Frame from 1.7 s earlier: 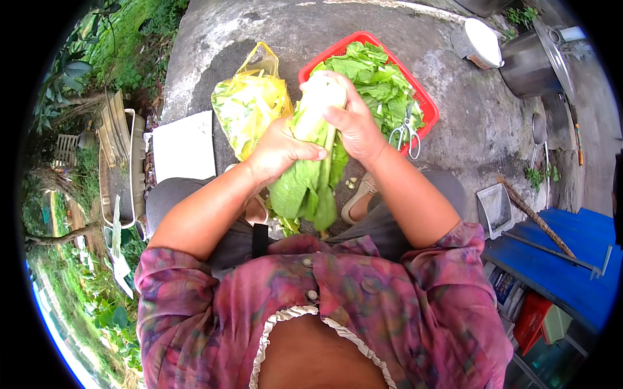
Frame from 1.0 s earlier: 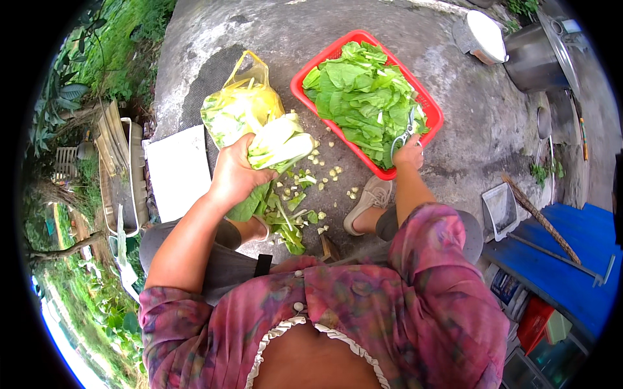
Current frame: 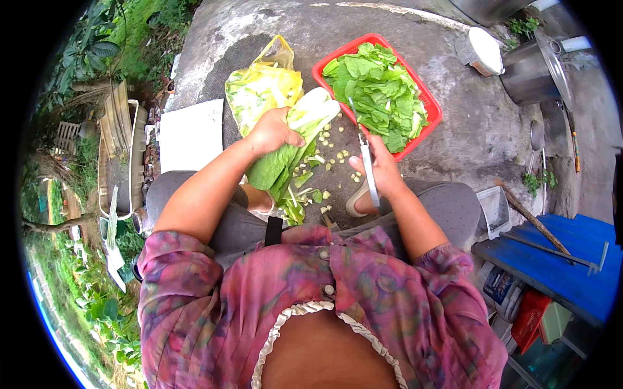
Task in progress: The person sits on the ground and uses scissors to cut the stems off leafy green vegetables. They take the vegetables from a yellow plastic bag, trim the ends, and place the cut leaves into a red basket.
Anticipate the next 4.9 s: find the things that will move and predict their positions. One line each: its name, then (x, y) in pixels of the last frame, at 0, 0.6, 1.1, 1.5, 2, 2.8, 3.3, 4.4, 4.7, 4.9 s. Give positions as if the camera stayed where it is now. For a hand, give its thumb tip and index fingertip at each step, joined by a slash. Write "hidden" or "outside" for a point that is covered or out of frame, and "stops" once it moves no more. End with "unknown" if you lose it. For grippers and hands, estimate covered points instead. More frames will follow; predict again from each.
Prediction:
grey-handled scissors: (363, 144) (351, 149) (347, 153) (351, 156) (348, 153) (349, 152) (346, 153) (368, 124) (379, 117) (380, 114)
bunch of leafy greens: (292, 138) (294, 143) (290, 151) (284, 146) (290, 152) (289, 161) (289, 162) (324, 166) (335, 165) (337, 167)
left hand: (302, 142)/(302, 122) (304, 146)/(299, 128) (297, 151)/(292, 136) (289, 146)/(282, 131) (295, 159)/(309, 141) (295, 165)/(310, 151) (295, 163)/(306, 150) (330, 170)/(336, 159) (349, 171)/(343, 151) (352, 171)/(331, 134)
right hand: (349, 162)/(363, 141) (338, 159)/(346, 146) (344, 167)/(348, 159) (345, 170)/(350, 163) (350, 167)/(347, 139) (358, 159)/(347, 136) (352, 164)/(348, 150) (345, 134)/(352, 119) (358, 129)/(363, 111) (360, 130)/(365, 108)

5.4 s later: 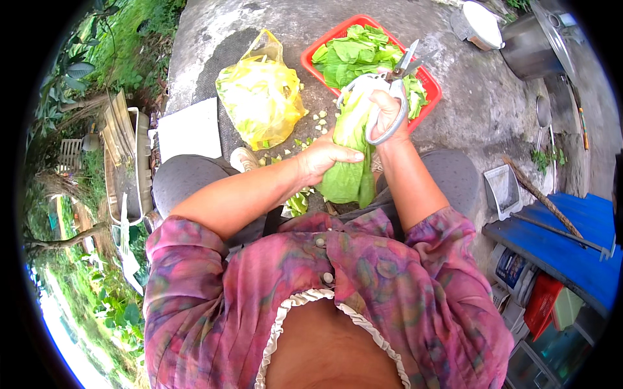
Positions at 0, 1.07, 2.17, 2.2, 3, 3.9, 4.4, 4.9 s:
grey-handled scissors: (394, 80) (400, 77) (390, 78) (392, 80) (403, 69) (415, 64) (408, 87) (397, 88)
bunch of leafy greens: (353, 138) (371, 64) (351, 69) (352, 68) (363, 63) (390, 85) (377, 51) (369, 75)
left hand: (363, 155)/(365, 126) (371, 74)/(376, 71) (347, 71)/(344, 67) (348, 69)/(345, 64) (367, 66)/(370, 59) (400, 93)/(399, 94) (382, 55)/(382, 60) (375, 75)/(374, 80)
right hand: (373, 93)/(381, 71) (402, 86)/(394, 76) (392, 91)/(388, 86) (393, 91)/(389, 86) (393, 68)/(392, 64) (401, 63)/(404, 59) (408, 98)/(401, 83) (399, 99)/(390, 84)

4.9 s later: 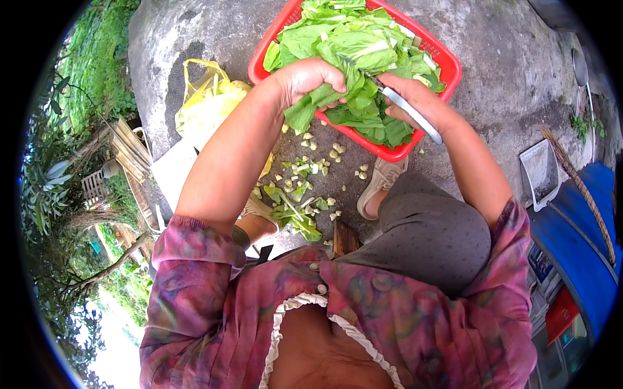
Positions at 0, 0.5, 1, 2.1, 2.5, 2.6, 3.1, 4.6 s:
grey-handled scissors: (386, 91) (376, 88) (380, 72) (425, 93) (452, 88) (452, 91) (439, 118) hidden
bunch of leafy greens: (336, 88) (330, 85) (330, 46) hidden hidden hidden hidden hidden
yellow plastic bag: (209, 107) (209, 107) (209, 107) (209, 107) (209, 107) (209, 107) (209, 107) (212, 159)
left hand: (345, 86)/(348, 91) (343, 83)/(341, 91) (317, 53)/(312, 48) unknown
right hand: (393, 110)/(375, 87) (382, 107)/(369, 92) (378, 92)/(372, 78) (423, 108)/(414, 96) (437, 95)/(437, 86) (438, 95)/(440, 89) (426, 110)/(446, 100) (174, 98)/(172, 101)

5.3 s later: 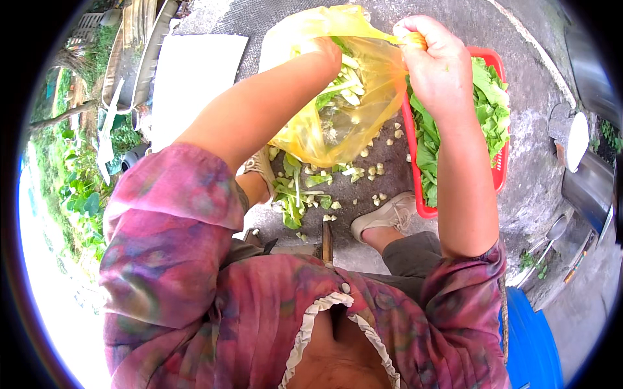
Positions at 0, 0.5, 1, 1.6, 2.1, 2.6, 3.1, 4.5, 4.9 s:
yellow plastic bag: (333, 92) (337, 98) (336, 101) (331, 107) (342, 105) (325, 101) (294, 115) (284, 116) (284, 116)
left hand: (326, 65)/(330, 49) (304, 70)/(316, 65) (317, 73)/(336, 59) (287, 108)/(301, 104) (325, 92)/(324, 80) (266, 136)/(274, 134) (226, 171)/(238, 170) (257, 131)/(261, 122) (279, 109)/(290, 95)
right hand: (403, 35)/(400, 26) (398, 48)/(398, 42) (394, 58)/(392, 49) (396, 59)/(392, 55) (399, 61)/(394, 55) (322, 124)/(313, 113) (293, 152)/(298, 144) (286, 129)/(285, 129) (293, 111)/(295, 111)

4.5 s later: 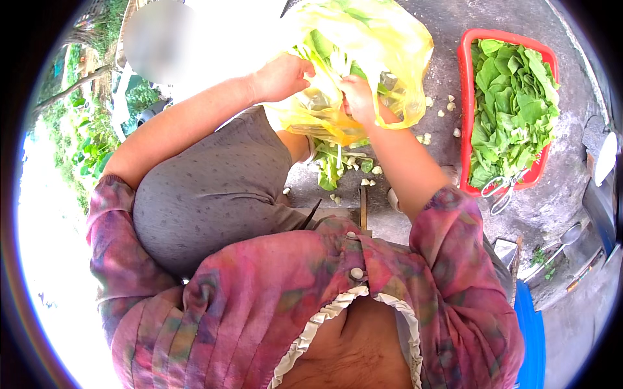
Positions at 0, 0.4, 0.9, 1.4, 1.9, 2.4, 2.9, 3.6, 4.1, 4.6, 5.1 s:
yellow plastic bag: (352, 68) (352, 68) (352, 68) (352, 68) (352, 68) (352, 68) (362, 54) (361, 62) (363, 65) outside outside
bunch of leafy greens: hidden hidden (330, 80) (337, 71) (333, 68) (327, 74) (327, 38) (330, 33) (333, 32) (390, 102) (398, 270)
left hand: (306, 82)/(310, 74) (335, 60)/(349, 47) (318, 85)/(328, 81) (329, 81)/(338, 75) (319, 78)/(333, 67) (320, 85)/(331, 73) (338, 49)/(344, 37) (345, 34)/(354, 26) (350, 38)/(363, 28) (567, 188)/(539, 148) (467, 292)/(480, 267)
right hand: (334, 84)/(331, 83) (348, 65)/(348, 65) (329, 105)/(333, 90) (344, 91)/(344, 79) (347, 83)/(347, 80) (343, 112)/(341, 108) (330, 65)/(350, 57) (367, 65)/(366, 61) (370, 61)/(372, 56) (468, 167)/(477, 156) (465, 281)/(483, 267)

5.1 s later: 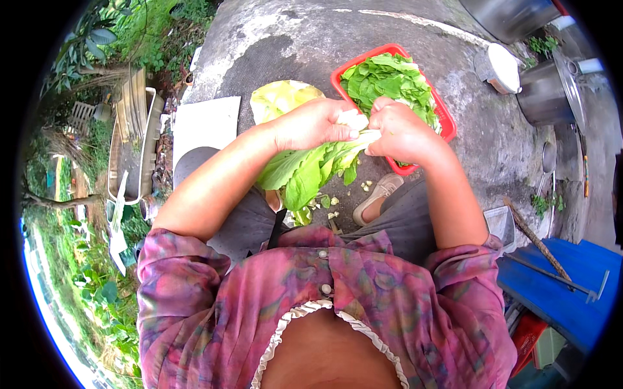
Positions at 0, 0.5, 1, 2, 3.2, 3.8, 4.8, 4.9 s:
bunch of leafy greens: (313, 159) (332, 155) (325, 140) (332, 142) (359, 133) (355, 127) (359, 130) (361, 133)
left hand: (358, 138)/(357, 128) (366, 138)/(366, 123) (355, 121)/(359, 104) (360, 120)/(365, 104) (370, 104)/(368, 91) (360, 96)/(356, 88) (363, 74)/(344, 57) (367, 78)/(343, 58)
right hand: (372, 153)/(374, 137) (373, 135)/(375, 128) (388, 88)/(387, 97) (379, 76)/(375, 67) (399, 56)/(392, 53) (351, 84)/(355, 67) stops

